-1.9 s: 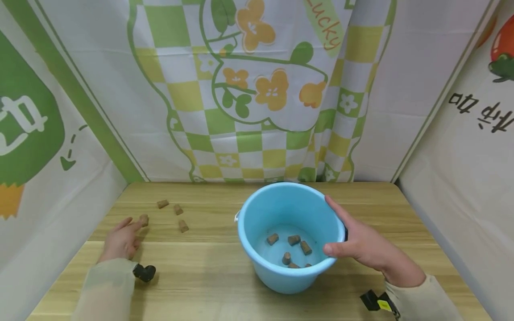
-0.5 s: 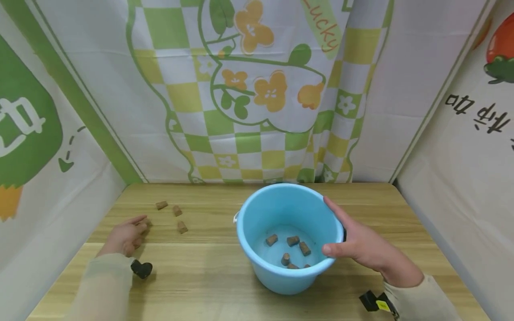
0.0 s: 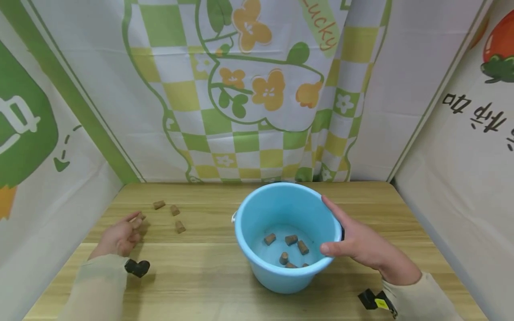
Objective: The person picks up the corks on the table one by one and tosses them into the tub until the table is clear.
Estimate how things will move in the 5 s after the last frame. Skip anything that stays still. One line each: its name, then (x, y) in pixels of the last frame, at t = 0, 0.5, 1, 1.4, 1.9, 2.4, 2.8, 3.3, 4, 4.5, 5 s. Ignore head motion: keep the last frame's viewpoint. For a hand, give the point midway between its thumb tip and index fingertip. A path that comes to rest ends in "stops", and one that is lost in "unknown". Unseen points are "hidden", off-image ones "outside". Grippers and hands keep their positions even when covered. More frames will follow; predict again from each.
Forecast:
small brown cork: (141, 217) (156, 193) (179, 175) (200, 180) (226, 184) (243, 192) (250, 196) (258, 198) (263, 255) hidden hidden
left hand: (136, 213) (152, 190) (176, 170) (198, 173) (221, 182) (241, 191) (247, 195) (256, 197) (241, 184) (192, 169) (165, 188)

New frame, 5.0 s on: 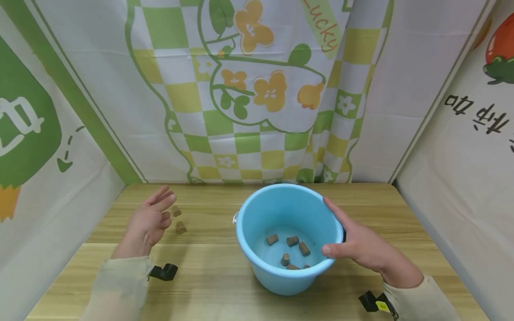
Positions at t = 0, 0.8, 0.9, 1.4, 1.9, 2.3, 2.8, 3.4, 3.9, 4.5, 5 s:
small brown cork: (181, 227) (181, 227) (181, 227) (184, 227) (187, 227) (194, 227) (195, 201) (215, 187) (241, 190) (267, 199) (273, 214)
left hand: (167, 188) (164, 221) (167, 220) (179, 220) (181, 222) (188, 223) (189, 199) (211, 185) (236, 189) (260, 199) (264, 194)

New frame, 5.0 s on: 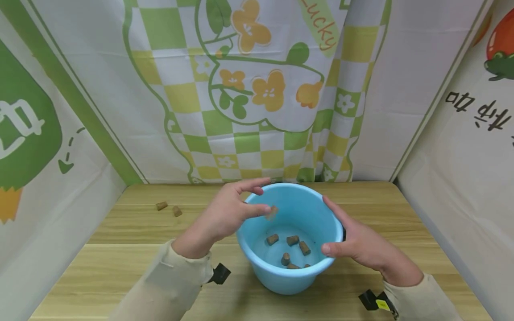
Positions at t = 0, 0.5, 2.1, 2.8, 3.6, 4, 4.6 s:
small brown cork: (271, 213) (287, 248) stops
small brown cork: (177, 211) (177, 211) (177, 211) (177, 211) (186, 214) (196, 213) (198, 214)
left hand: (263, 194) (229, 179) (159, 211) unknown

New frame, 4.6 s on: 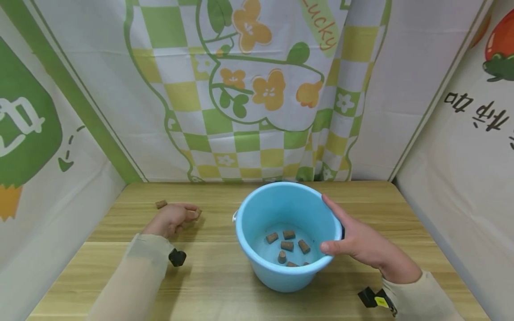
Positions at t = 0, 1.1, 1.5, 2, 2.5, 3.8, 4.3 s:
small brown cork: (198, 212) (208, 193) (218, 186) (230, 187) (249, 200) (262, 221) (288, 240)
left hand: (193, 208) (203, 189) (213, 183) (226, 183) (243, 197) (258, 199) (225, 181)

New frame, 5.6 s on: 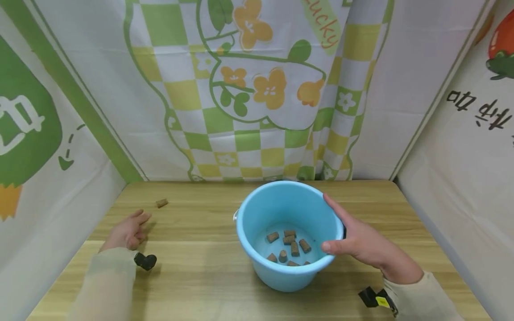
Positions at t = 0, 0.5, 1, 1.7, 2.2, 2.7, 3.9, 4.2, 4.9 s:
small brown cork: (161, 202) (161, 202) (161, 202) (169, 203) (171, 204) hidden (228, 175) (240, 181) (256, 202)

